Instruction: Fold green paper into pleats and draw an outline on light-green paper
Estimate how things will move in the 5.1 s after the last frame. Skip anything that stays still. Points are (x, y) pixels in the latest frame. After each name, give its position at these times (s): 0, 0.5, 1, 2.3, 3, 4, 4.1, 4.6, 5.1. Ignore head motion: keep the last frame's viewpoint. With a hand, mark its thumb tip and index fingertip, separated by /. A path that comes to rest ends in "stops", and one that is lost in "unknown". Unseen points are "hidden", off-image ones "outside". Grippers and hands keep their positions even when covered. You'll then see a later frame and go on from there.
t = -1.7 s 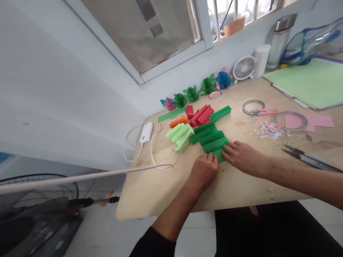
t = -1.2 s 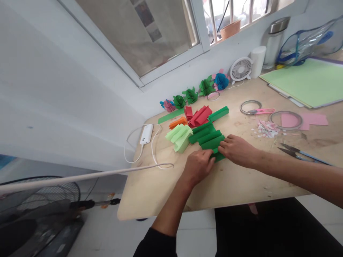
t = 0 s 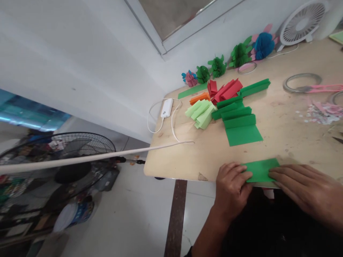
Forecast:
green paper sheet (pleated): (261, 171) (256, 165) (256, 167) stops
left hand: (255, 183)/(254, 177) (250, 177)/(249, 171) (259, 185)/(252, 173) (252, 184)/(252, 170) (252, 184)/(252, 172) (258, 183)/(264, 174) (259, 186)/(260, 181) (253, 180)/(250, 185) (250, 181)/(248, 185)
right hand: (283, 188)/(272, 179) (279, 185)/(268, 172) (274, 186)/(266, 171) (281, 177)/(269, 170) stops

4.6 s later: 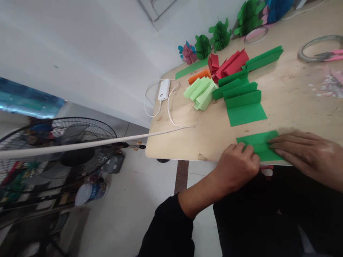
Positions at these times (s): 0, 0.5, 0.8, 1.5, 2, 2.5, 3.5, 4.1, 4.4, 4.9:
left hand: (253, 159)/(249, 164) (250, 160)/(247, 163) (249, 159)/(246, 162) (253, 156)/(250, 157) (249, 156)/(253, 153) (248, 155)/(250, 154) (246, 159)/(255, 155) (249, 157)/(253, 157) stops
right hand: (285, 155)/(273, 150) (284, 154)/(273, 149) (284, 154)/(271, 149) (286, 156)/(275, 150) (287, 163)/(278, 156) (286, 156)/(279, 147) (289, 160)/(277, 146) stops

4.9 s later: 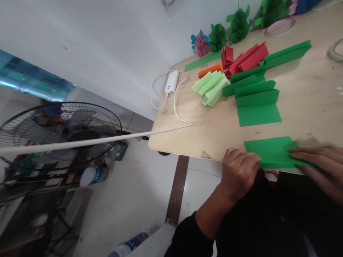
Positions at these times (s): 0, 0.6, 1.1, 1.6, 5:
green paper sheet: hidden (279, 163) (279, 163) (278, 163) (286, 164)
left hand: (259, 162)/(261, 161) (259, 157)/(261, 159) (259, 156)/(260, 156) (258, 154)/(254, 140) (278, 182)/(277, 156)
right hand: (302, 168)/(291, 153) (303, 163)/(298, 151) (300, 159)/(303, 155) (297, 157)/(305, 154) (294, 151)/(294, 139)

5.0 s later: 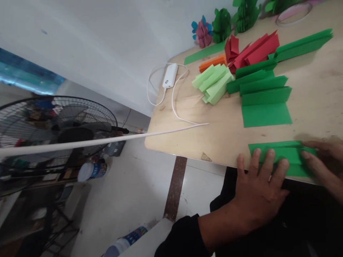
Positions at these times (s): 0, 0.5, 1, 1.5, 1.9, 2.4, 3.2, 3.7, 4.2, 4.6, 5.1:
left hand: (284, 190)/(285, 162) (281, 188)/(284, 162) (278, 184)/(284, 162) (279, 184)/(283, 162) (279, 182)/(284, 161) (278, 181)/(284, 161) (277, 182)/(284, 162) (278, 181)/(284, 162) (276, 179)/(283, 162) stops
right hand: (306, 158)/(305, 144) (312, 159)/(311, 137) (315, 163)/(314, 146) (294, 182)/(286, 164) (301, 185)/(293, 165) (301, 184)/(293, 164) (299, 183)/(292, 164) (297, 183)/(294, 163) (299, 185)/(302, 164) (299, 185)/(299, 165) (302, 191)/(307, 171)

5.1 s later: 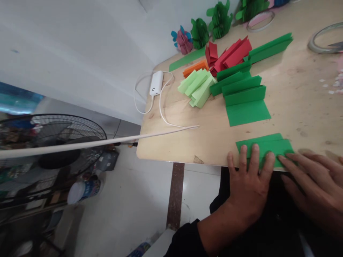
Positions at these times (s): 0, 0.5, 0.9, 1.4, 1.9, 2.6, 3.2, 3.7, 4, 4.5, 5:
green paper sheet (pleated): (264, 148) (265, 148) (264, 148) (264, 151) (265, 154) (273, 157) (269, 153) (267, 151) (261, 153) (241, 147) (244, 81)
green paper sheet: hidden hidden hidden hidden hidden hidden (270, 165) (270, 164) (268, 166) (271, 157) (268, 155)
left hand: (265, 172)/(271, 155) (266, 172)/(271, 155) (267, 174)/(271, 156) (260, 174)/(261, 155) (253, 185)/(244, 155) (269, 184)/(260, 154) (254, 159)/(251, 161) (251, 152)/(250, 149) (247, 162)/(243, 158) (240, 145)/(239, 143) (227, 92)/(228, 89)
right hand: (287, 180)/(287, 161) (285, 177)/(283, 158) (291, 181)/(292, 163) (285, 179)/(284, 159) (285, 177)/(286, 160) (313, 184)/(316, 159) (287, 160)/(274, 149) (293, 160)/(274, 153) (306, 173)/(284, 165) (317, 155)/(294, 149) (309, 134)/(296, 120)

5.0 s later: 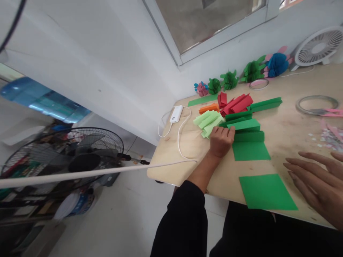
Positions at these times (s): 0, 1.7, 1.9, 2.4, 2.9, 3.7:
green paper sheet: (266, 192) hidden (258, 182) (258, 176) (262, 179) (262, 179)
green paper sheet: (251, 151) (254, 149) (253, 148) (251, 152) (253, 158) (253, 155)
left hand: (232, 131)/(233, 128) (246, 156)/(248, 153) (249, 155)/(256, 149) (241, 157)/(255, 146) (247, 167)/(259, 158) (250, 168)/(256, 158)

